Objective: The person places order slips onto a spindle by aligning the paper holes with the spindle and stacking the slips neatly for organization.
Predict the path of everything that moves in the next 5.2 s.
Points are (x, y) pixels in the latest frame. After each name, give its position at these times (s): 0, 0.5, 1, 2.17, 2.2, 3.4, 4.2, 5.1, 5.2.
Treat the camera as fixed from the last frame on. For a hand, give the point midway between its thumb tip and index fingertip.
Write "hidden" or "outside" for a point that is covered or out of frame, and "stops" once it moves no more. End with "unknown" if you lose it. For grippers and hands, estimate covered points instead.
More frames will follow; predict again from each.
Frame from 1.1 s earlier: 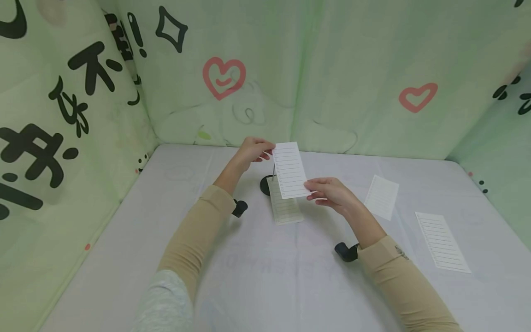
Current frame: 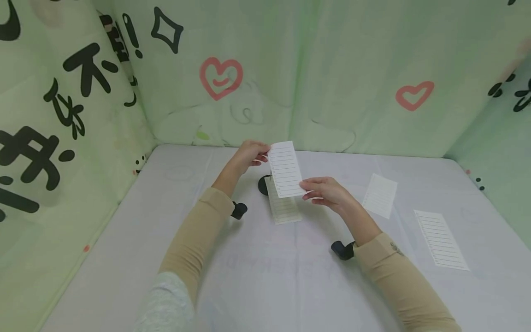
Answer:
white lined paper slip: (286, 170) (286, 168) (286, 169) (286, 169) (286, 169) (284, 196) stops
left hand: (278, 149) (279, 148) (279, 147) (279, 149) (279, 149) (275, 177) stops
right hand: (306, 185) (306, 184) (306, 184) (304, 186) (304, 186) (304, 208) (304, 210) (363, 177) (370, 177)

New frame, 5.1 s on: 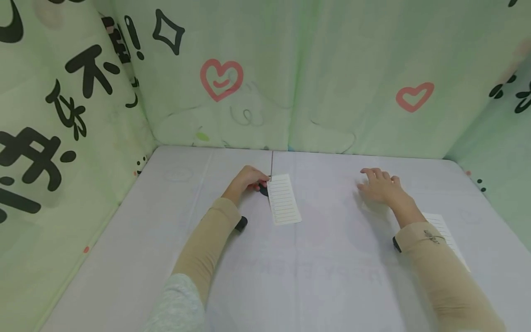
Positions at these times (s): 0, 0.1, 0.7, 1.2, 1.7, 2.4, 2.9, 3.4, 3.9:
white lined paper slip: (378, 205) (378, 205) (378, 205) (377, 197) (378, 197) (367, 193) (348, 194) (327, 202) (306, 214)
right hand: (363, 178) (370, 178) (393, 181) (394, 184) (395, 183) (390, 179) (368, 177) (342, 179) (318, 189)

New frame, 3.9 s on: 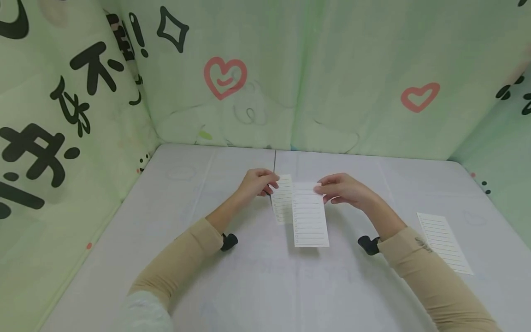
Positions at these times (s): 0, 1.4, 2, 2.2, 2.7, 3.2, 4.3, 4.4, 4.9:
white lined paper slip: (309, 214) (294, 178) (290, 170) (290, 171) (290, 171) (290, 171) (287, 194) (287, 195) (286, 198)
left hand: (285, 178) (281, 155) (281, 148) (281, 149) (281, 149) (282, 151) (279, 174) (279, 176) (278, 180)
right hand: (321, 189) (313, 194) (308, 186) (309, 185) (308, 186) (307, 187) (307, 206) (307, 207) (307, 212)

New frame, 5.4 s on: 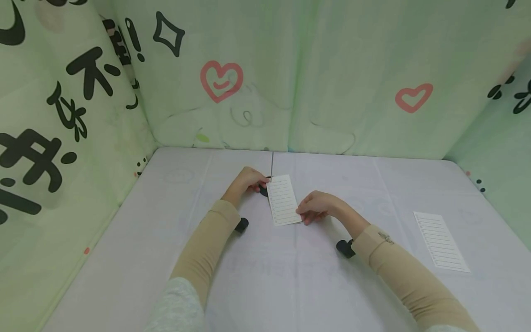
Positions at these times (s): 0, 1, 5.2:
white lined paper slip: (441, 242) (441, 242) (392, 206)
right hand: (305, 213) (364, 211) (408, 193)

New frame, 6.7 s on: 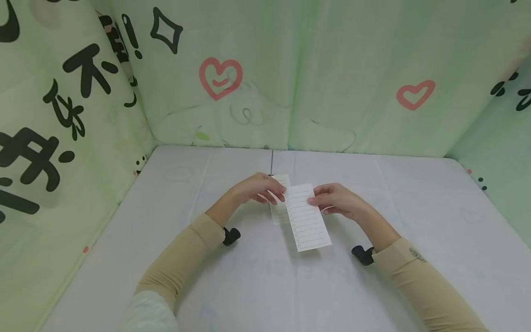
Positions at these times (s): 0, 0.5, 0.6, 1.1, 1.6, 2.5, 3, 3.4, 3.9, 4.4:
white lined paper slip: (307, 218) (303, 222) (301, 220) (293, 203) (290, 192) (286, 170) (286, 170) (286, 170) (286, 171) (285, 186)
left hand: (291, 191) (289, 196) (288, 194) (281, 180) (277, 168) (277, 147) (277, 147) (278, 149) (278, 149) (276, 165)
right hand: (314, 199) (310, 202) (310, 201) (312, 202) (312, 205) (307, 186) (306, 187) (306, 188) (304, 189) (305, 200)

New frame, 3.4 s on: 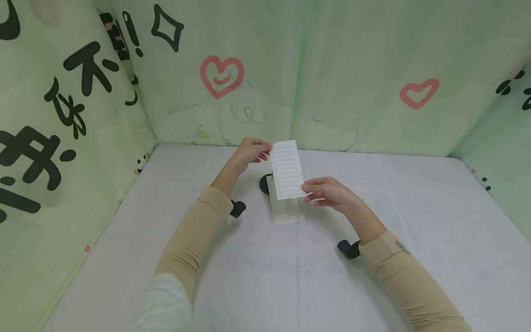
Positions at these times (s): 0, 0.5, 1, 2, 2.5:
white lined paper slip: (288, 170) (288, 170) (286, 185) (286, 197) (285, 197)
left hand: (280, 148) (280, 149) (278, 164) (276, 177) (275, 179)
right hand: (307, 187) (306, 188) (307, 200) (307, 209) (306, 212)

